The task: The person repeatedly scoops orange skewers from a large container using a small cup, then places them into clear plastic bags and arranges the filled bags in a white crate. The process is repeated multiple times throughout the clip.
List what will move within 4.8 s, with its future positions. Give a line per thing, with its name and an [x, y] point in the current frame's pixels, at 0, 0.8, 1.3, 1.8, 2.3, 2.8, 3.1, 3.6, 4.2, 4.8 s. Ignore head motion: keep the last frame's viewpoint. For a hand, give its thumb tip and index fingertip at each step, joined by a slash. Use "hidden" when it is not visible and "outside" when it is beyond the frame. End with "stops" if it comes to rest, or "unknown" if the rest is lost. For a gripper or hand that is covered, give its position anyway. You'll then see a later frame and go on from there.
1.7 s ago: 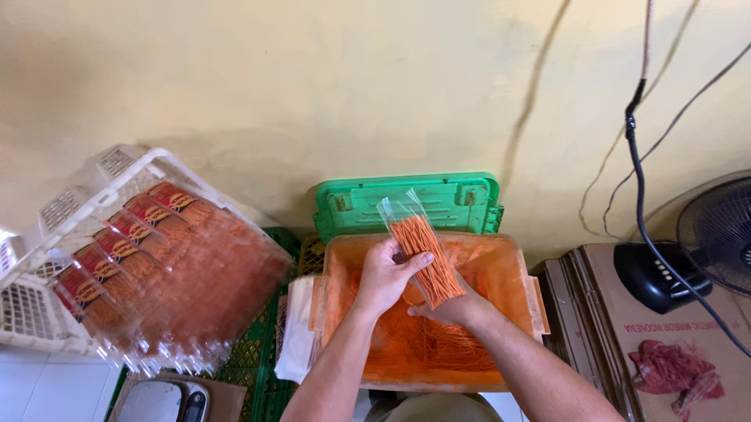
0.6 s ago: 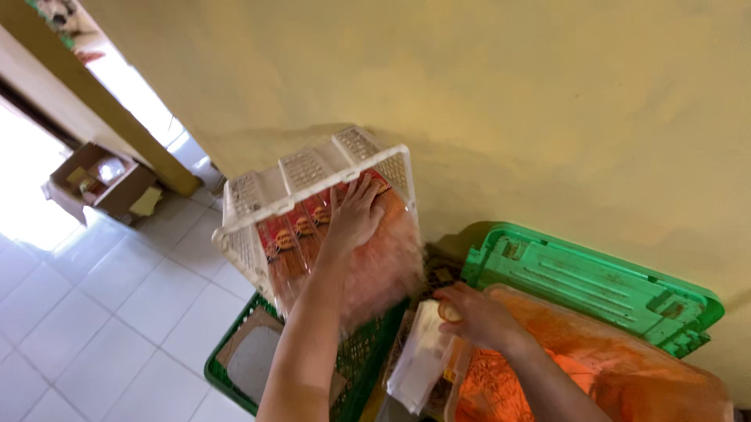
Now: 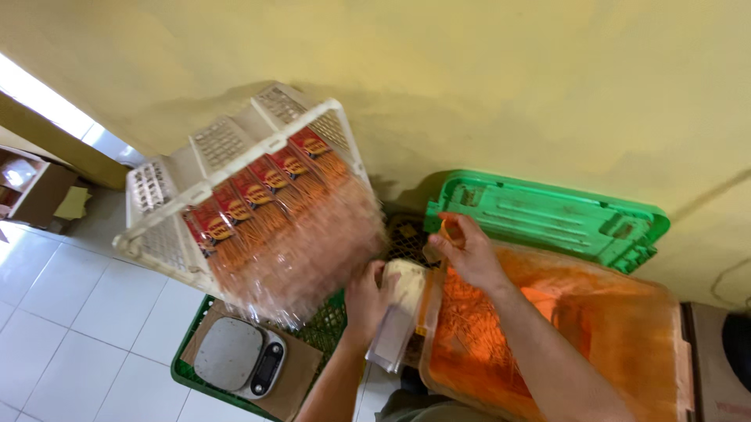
small orange plastic funnel cup: [452, 231] [593, 275] [664, 289] [633, 309] [573, 293] [546, 307] [546, 309] [549, 329] [532, 335] [520, 310]
clear plastic snack bag: hidden [358, 287] [558, 345] [577, 345] [539, 327] [522, 333] [520, 335] [518, 344] [505, 347] [497, 332]
left hand: [398, 273]/[384, 265] [334, 276]/[334, 276] [576, 309]/[571, 324] [612, 338]/[588, 325] [582, 321]/[572, 301] [554, 329]/[545, 304] [551, 336]/[543, 313] [542, 352]/[531, 328] [524, 357]/[512, 332] [520, 332]/[511, 314]
right hand: [433, 236]/[441, 214] [604, 263]/[600, 242] [655, 285]/[674, 271] [629, 309]/[619, 289] [607, 281]/[584, 280] [542, 340]/[543, 329] [543, 345]/[543, 328] [545, 354]/[539, 330] [549, 363]/[536, 331] [558, 321]/[558, 298]

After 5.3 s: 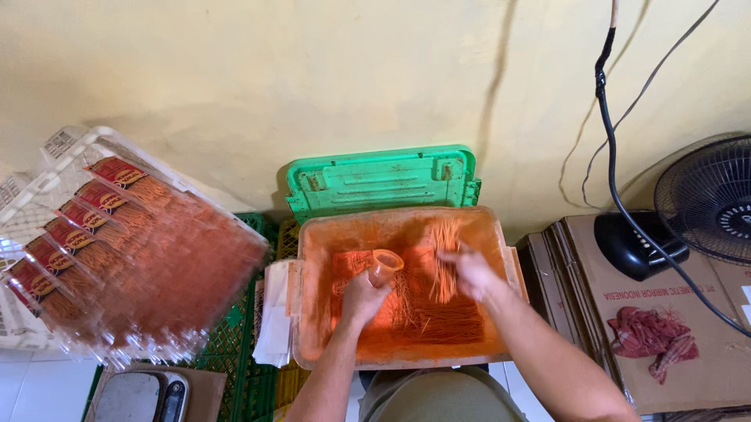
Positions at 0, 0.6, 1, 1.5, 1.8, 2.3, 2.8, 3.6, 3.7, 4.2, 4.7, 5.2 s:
small orange plastic funnel cup: [385, 266] [388, 264] [396, 274] [406, 277] [405, 277] [403, 268] [393, 268] [430, 273] [433, 272] [417, 281] [419, 214] [472, 200]
clear plastic snack bag: [370, 291] [370, 289] [372, 296] [380, 298] [381, 298] [386, 292] [376, 292] [417, 297] [417, 298] [406, 308] [437, 260] [442, 270]
bunch of orange snack sticks: [444, 259] [429, 249] [435, 254] [437, 301] [435, 298] [448, 280] [448, 245] [442, 243] [442, 251] [415, 287] [437, 261] [441, 274]
left hand: [389, 287]/[382, 279] [388, 287]/[381, 277] [392, 296]/[381, 287] [398, 299]/[388, 290] [401, 299]/[390, 291] [410, 288]/[406, 276] [396, 291]/[394, 282] [445, 290]/[442, 284] [445, 288]/[444, 274] [435, 283]/[431, 265] [451, 274]/[442, 255] [446, 288]/[430, 280]
right hand: [442, 255]/[448, 239] [426, 246]/[420, 243] [432, 273]/[435, 249] [438, 306]/[433, 276] [439, 307]/[434, 279] [444, 305]/[436, 282] [450, 255]/[441, 225] [432, 258]/[426, 230] [442, 264]/[424, 238] [482, 213]/[461, 219] [421, 282]/[417, 259] [453, 225]/[443, 167]

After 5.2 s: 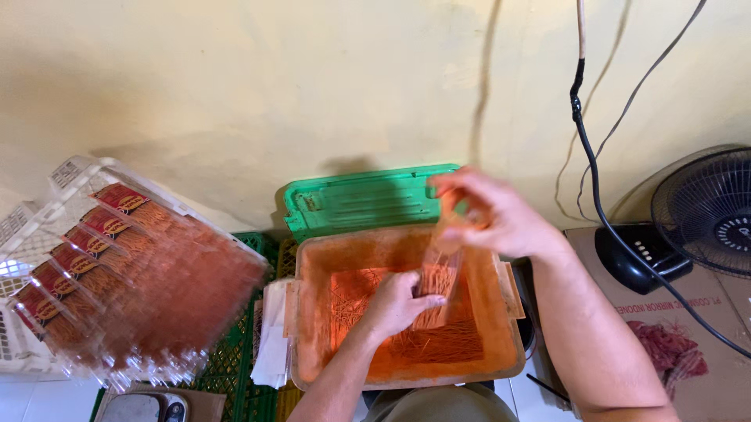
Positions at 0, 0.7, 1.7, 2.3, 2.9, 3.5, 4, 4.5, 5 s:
small orange plastic funnel cup: [462, 213] hidden hidden [320, 270] [328, 254] [305, 244] [354, 251] [427, 235] [459, 243]
clear plastic snack bag: [437, 281] [425, 282] [395, 270] [170, 230] [169, 214] [140, 218] stops
clear plastic snack bag: hidden hidden hidden hidden hidden [294, 313] [271, 335] [357, 294] [410, 302]
left hand: [441, 299]/[426, 291] [434, 242]/[438, 226] [386, 271]/[389, 254] [156, 227]/[175, 201] [174, 204]/[150, 189] [292, 302]/[283, 297] [262, 307]/[247, 294] [363, 277]/[363, 276] [417, 286]/[415, 279]
right hand: [445, 238]/[435, 182] [400, 321]/[402, 256] [403, 302]/[394, 273] [315, 290]/[305, 256] [319, 268]/[321, 240] [295, 245]/[298, 225] [347, 247]/[345, 222] [416, 244]/[427, 218] [458, 241]/[458, 226]

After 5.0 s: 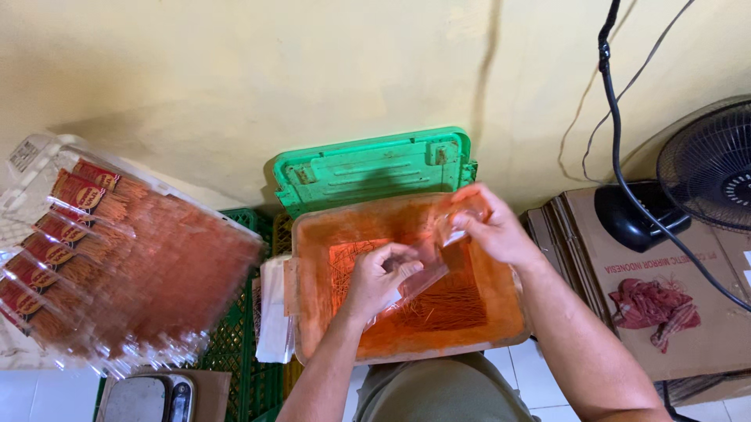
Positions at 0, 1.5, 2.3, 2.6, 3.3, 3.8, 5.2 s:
small orange plastic funnel cup: [459, 219] [406, 243] [408, 251] [409, 256] [368, 238] [391, 253] [384, 219]
clear plastic snack bag: [411, 281] [385, 272] [390, 278] [390, 283] [362, 276] [373, 284] [379, 261]
bunch of orange snack sticks: hidden hidden hidden hidden [436, 255] [462, 229] [384, 233]
left hand: [417, 265]/[415, 258] [414, 265]/[406, 241] [415, 274]/[406, 255] [415, 278]/[408, 259] [384, 256]/[377, 249] [404, 277]/[396, 267] [414, 234]/[407, 222]
right hand: [457, 217]/[456, 201] [428, 264]/[439, 253] [435, 281]/[435, 260] [439, 279]/[436, 255] [440, 251]/[438, 231] [462, 217]/[454, 212] [441, 267]/[437, 249]

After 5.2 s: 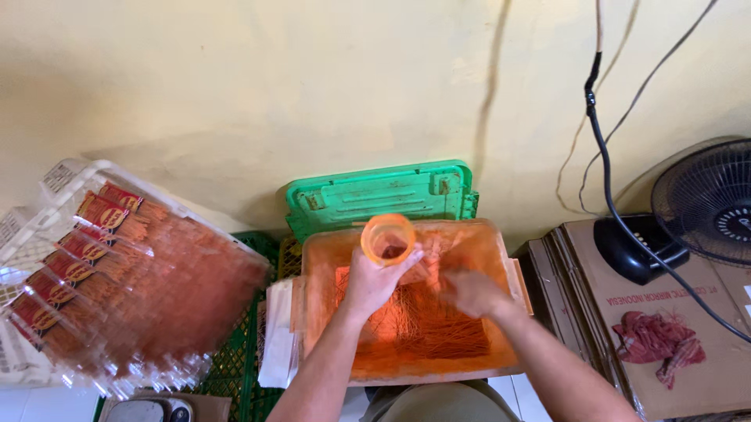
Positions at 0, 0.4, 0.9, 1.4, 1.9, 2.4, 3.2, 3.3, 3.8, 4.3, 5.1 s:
small orange plastic funnel cup: [388, 240] [425, 218] [491, 189] hidden hidden hidden [212, 274] [212, 274] [267, 231] [306, 241] [418, 213]
clear plastic snack bag: [383, 281] [429, 265] [426, 280] [414, 262] [410, 251] [401, 255] [125, 258] [126, 250] [111, 249] stops
clear plastic snack bag: hidden hidden hidden hidden hidden hidden hidden hidden hidden [295, 318] [367, 284]
bunch of orange snack sticks: [388, 253] [429, 265] [426, 284] hidden hidden hidden hidden hidden hidden hidden hidden
left hand: [417, 255]/[410, 244] [442, 281]/[435, 263] [431, 293]/[423, 277] [415, 245]/[409, 218] [415, 248]/[413, 225] [412, 263]/[410, 252] [143, 254]/[147, 222] [156, 239]/[143, 216] [272, 291]/[260, 287] [280, 308]/[280, 305] [367, 264]/[375, 271]
right hand: [444, 288]/[440, 269] [428, 287]/[426, 261] [474, 209]/[469, 160] [403, 298]/[401, 259] [398, 310]/[403, 238] [398, 300]/[387, 260] [219, 293]/[205, 261] [219, 295]/[199, 264] [255, 250]/[260, 212] [291, 247]/[305, 220] [412, 213]/[419, 194]

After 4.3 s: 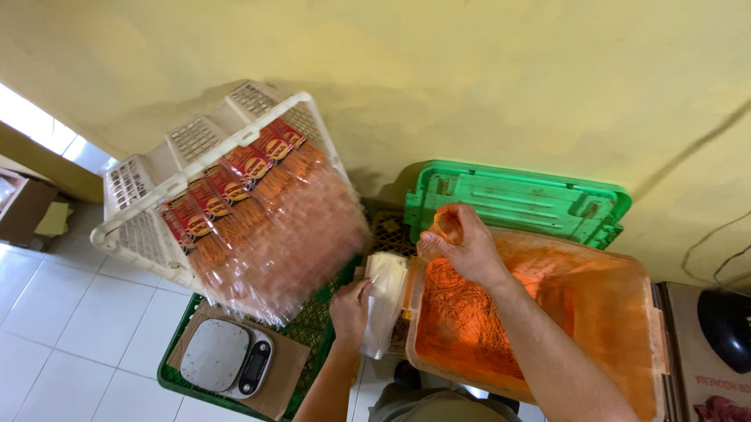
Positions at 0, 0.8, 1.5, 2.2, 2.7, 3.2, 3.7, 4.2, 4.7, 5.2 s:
small orange plastic funnel cup: [441, 233] [594, 244] [612, 279] [641, 260] [603, 287] [562, 277] [532, 290] [519, 298] [512, 303] [506, 309]
clear plastic snack bag: [381, 299] [500, 297] [555, 316] [544, 315] [566, 315] [531, 305] [505, 312] [491, 318] [485, 321] [479, 327]
left hand: [369, 285]/[368, 281] [508, 277]/[508, 286] [555, 291]/[554, 304] [551, 293]/[552, 305] [576, 319]/[563, 309] [564, 309]/[560, 290] [531, 315]/[522, 296] [517, 321]/[500, 288] [509, 324]/[496, 294] [501, 326]/[491, 300]
right hand: [426, 235]/[442, 210] [588, 242]/[601, 224] [600, 284]/[597, 265] [631, 259]/[646, 241] [601, 286]/[593, 273] [610, 257]/[580, 232] [510, 361]/[507, 355] [519, 365]/[511, 362] [520, 333]/[513, 322] [522, 360]/[510, 344]

